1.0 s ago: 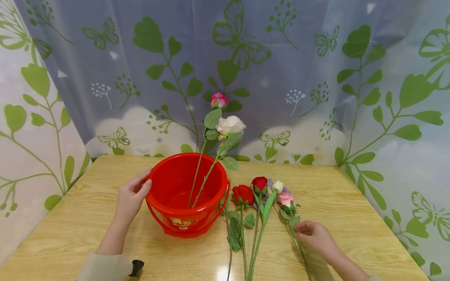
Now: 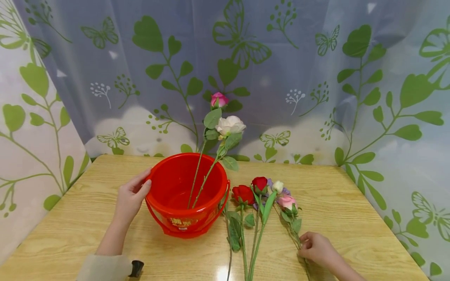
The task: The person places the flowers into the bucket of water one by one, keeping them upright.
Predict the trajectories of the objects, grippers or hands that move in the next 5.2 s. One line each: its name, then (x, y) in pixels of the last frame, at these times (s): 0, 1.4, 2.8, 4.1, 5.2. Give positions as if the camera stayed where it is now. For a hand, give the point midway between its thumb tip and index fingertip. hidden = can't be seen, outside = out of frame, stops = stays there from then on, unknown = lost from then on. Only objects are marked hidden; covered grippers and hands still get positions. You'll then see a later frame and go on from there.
light pink rose: (292, 220) (300, 213) (307, 212) (321, 169) (305, 154)
right hand: (295, 242) (298, 235) (299, 231) (309, 190) (289, 179)

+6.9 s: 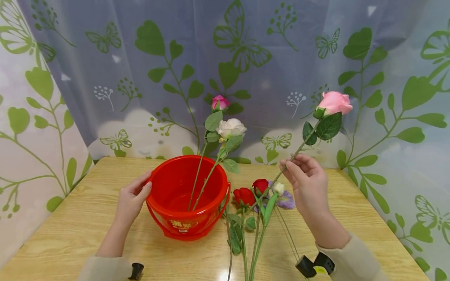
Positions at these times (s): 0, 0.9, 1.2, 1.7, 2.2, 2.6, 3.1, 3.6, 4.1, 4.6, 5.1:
light pink rose: (309, 136) (305, 137) (304, 135) (298, 127) (290, 121) (270, 125) (233, 136) (209, 139) (202, 141) (199, 143) (198, 144)
right hand: (285, 158) (281, 160) (280, 158) (274, 149) (263, 141) (247, 148) (221, 160) (205, 167) (200, 168) stops

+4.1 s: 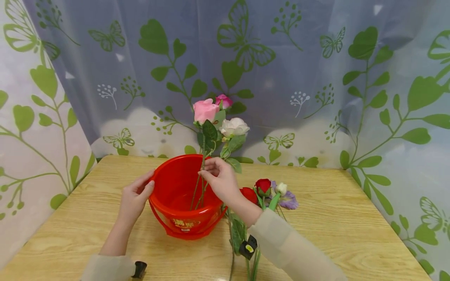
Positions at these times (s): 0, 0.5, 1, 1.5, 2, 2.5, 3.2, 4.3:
light pink rose: (205, 140) (202, 142) (201, 143) (201, 144) (188, 148) stops
right hand: (202, 167) (201, 167) (201, 168) (201, 169) (201, 169) (212, 170) (263, 176) (282, 201)

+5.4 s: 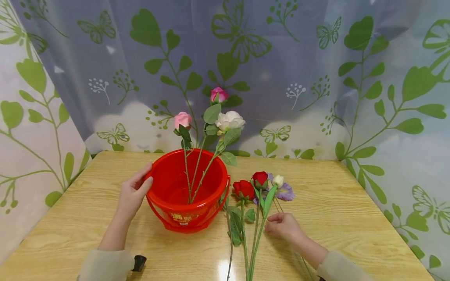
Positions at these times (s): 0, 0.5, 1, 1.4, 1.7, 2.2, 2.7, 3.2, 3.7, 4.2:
white tulip: (266, 211) (266, 211) (266, 211) (267, 208) (267, 206) (271, 202) (275, 195) (274, 191) (273, 182) (268, 161)
right hand: (265, 219) (261, 218) (261, 218) (263, 216) (266, 213) (270, 206) (273, 199) (272, 197) (269, 189) (264, 168)

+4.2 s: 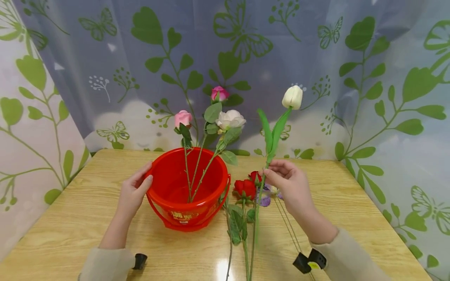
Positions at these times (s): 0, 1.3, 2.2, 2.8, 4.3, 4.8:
white tulip: (269, 160) (240, 95) (210, 143) (200, 156) (194, 160) (194, 160)
right hand: (264, 167) (231, 109) (208, 151) (201, 164) (211, 165) (233, 169)

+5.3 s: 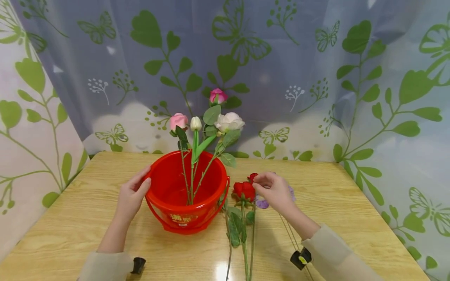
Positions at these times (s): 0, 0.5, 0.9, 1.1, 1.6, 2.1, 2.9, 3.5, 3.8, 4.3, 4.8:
purple iris: (264, 201) (264, 201) (264, 201) (264, 201) (264, 201) (264, 201) (276, 188) (276, 185) (276, 182) (279, 173) (279, 168)
right hand: (252, 182) (264, 190) (272, 196) (274, 198) (279, 202) (281, 206) (280, 209) (279, 204) (279, 200) (282, 194) (280, 193)

